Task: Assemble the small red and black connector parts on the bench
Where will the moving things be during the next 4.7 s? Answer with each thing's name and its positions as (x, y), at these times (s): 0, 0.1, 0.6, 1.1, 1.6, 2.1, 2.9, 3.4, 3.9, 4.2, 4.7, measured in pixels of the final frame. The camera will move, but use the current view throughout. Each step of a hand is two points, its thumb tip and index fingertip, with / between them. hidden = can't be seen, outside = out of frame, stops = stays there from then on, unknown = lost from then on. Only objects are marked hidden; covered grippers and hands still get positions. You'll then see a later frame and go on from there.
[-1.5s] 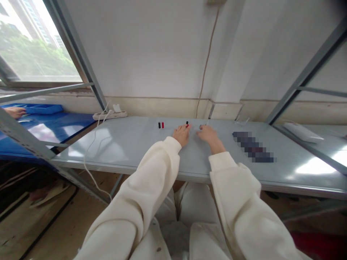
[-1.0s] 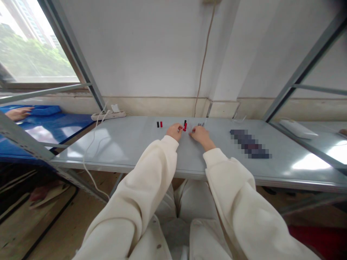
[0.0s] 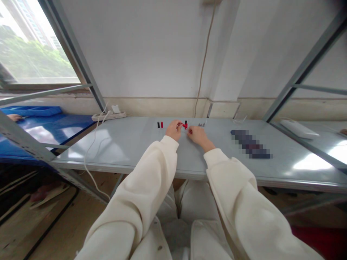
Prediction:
small red connector: (183, 125) (183, 124) (186, 124) (185, 130) (176, 129) (165, 125) stops
left hand: (181, 125)/(183, 125) (182, 125)/(184, 123) (183, 127)/(186, 122) (184, 129)/(184, 128) (159, 121)/(159, 121) (158, 123)/(158, 123) (174, 125)/(174, 121) (186, 131)/(188, 122) (185, 129)/(187, 128) (181, 126)/(181, 125) (181, 122)/(180, 122)
right hand: (189, 133)/(189, 133) (189, 133)/(188, 133) (187, 133)/(188, 133) (185, 133)/(186, 132) (176, 135)/(177, 134) (166, 128)/(166, 128) (183, 118)/(183, 116) (192, 131)/(195, 129) (191, 130)/(193, 127) (189, 129)/(192, 127) (189, 126)/(187, 126)

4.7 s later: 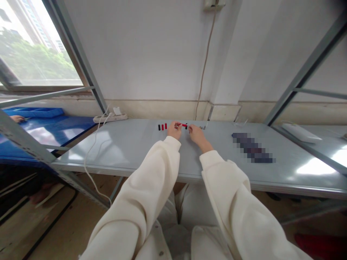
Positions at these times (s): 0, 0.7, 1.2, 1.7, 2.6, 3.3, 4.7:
small red connector: (184, 125) (181, 124) (181, 126) (185, 129) (170, 126) stops
left hand: (182, 125)/(181, 125) (179, 123)/(177, 124) (177, 125)/(176, 126) (182, 128)/(182, 128) (170, 124)/(169, 123) (168, 124)/(168, 123) (191, 135)/(192, 135)
right hand: (190, 129)/(188, 129) (188, 129)/(185, 127) (187, 131)/(184, 129) (186, 132)/(184, 127) (186, 132)/(184, 126) (186, 132)/(184, 127) (198, 124)/(196, 127)

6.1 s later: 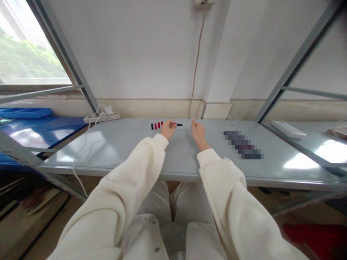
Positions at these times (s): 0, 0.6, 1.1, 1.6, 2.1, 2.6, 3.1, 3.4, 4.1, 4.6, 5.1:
small black connector: (179, 125) (176, 126) (177, 127) (178, 128) (176, 126) (176, 131) (172, 123) (167, 124) stops
left hand: (176, 127)/(175, 125) (173, 127)/(171, 127) (174, 130)/(173, 129) (175, 130)/(174, 129) (173, 127)/(172, 126) (174, 128)/(173, 128) (160, 120)/(160, 121) (160, 121)/(160, 122) (165, 127)/(166, 129) (170, 131)/(171, 132) (170, 131)/(171, 132)
right hand: (192, 119)/(191, 129) (189, 120)/(190, 130) (189, 120)/(189, 130) (185, 122)/(186, 132) (182, 125)/(180, 130) (177, 134)/(176, 133) (172, 128)/(172, 127) (168, 128)/(168, 128) (172, 130)/(174, 127) (181, 130)/(180, 131) (180, 130)/(179, 132)

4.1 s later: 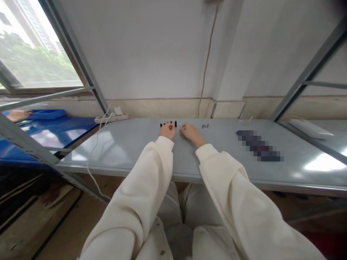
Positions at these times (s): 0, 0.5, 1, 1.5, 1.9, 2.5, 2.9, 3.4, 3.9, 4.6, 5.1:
small black connector: (176, 124) (176, 124) (176, 124) (176, 124) (178, 125) (182, 125) (185, 126) (184, 125) (182, 124) (183, 129) (181, 129)
left hand: (173, 127)/(174, 129) (179, 131)/(179, 132) (179, 131)/(180, 132) (177, 129)/(177, 130) (178, 130)/(175, 120) (176, 125)/(177, 123) (181, 125)/(182, 124) (180, 126)/(182, 123) (177, 125)/(179, 123) (182, 123)/(181, 128) (181, 124)/(181, 128)
right hand: (181, 130)/(182, 127) (190, 129)/(189, 131) (189, 130)/(188, 132) (189, 130)/(188, 132) (189, 130)/(188, 132) (188, 130)/(187, 132) (189, 121)/(188, 132) (188, 122)/(189, 130) (187, 124)/(188, 125) (184, 128)/(185, 129) (182, 132)/(183, 133)

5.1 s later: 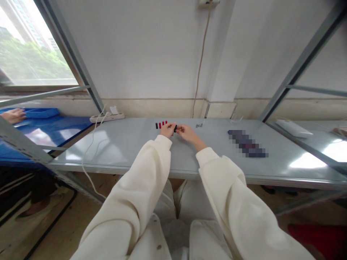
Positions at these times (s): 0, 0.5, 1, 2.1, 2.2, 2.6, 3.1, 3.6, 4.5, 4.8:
small red connector: (166, 123) (166, 123) (166, 123) (166, 123) (167, 123) (168, 126) (170, 129) (173, 129) (179, 123) (177, 122)
small black connector: (176, 129) (179, 126) (183, 123) stops
left hand: (176, 123)/(176, 127) (174, 126)/(174, 126) (176, 129)/(177, 131) (171, 129)/(168, 119) (170, 129)/(167, 118) (169, 128)/(166, 119) (169, 129)/(169, 128) (173, 132)/(175, 130) (178, 123)/(177, 123) (174, 121)/(175, 122)
right hand: (176, 131)/(178, 132) (179, 129)/(179, 129) (184, 125)/(184, 125) (186, 128)/(187, 127) (187, 128)/(188, 127) (186, 132)/(189, 129) (182, 132)/(184, 133) (181, 131)/(183, 133) (183, 119)/(182, 127) (183, 121)/(181, 122)

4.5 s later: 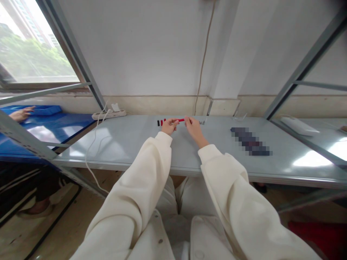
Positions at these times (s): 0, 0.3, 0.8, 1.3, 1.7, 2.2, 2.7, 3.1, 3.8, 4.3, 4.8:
small red connector: (181, 120) (179, 119) (177, 120) (180, 123) (178, 126) (180, 126) (187, 124) stops
left hand: (180, 120)/(179, 121) (176, 119)/(177, 120) (174, 118)/(175, 120) (179, 121)/(178, 123) (180, 121)/(178, 124) (176, 125)/(177, 126) (177, 129)/(177, 129) (178, 129)/(179, 130) (179, 131)/(180, 132) (169, 127)/(165, 116) (168, 125)/(170, 123)
right hand: (186, 116)/(184, 124) (185, 118)/(183, 120) (185, 120)/(183, 122) (181, 121)/(182, 124) (178, 127)/(179, 127) (180, 129)/(181, 129) (187, 127)/(188, 127) (186, 126)/(187, 126) (188, 127)/(190, 127) stops

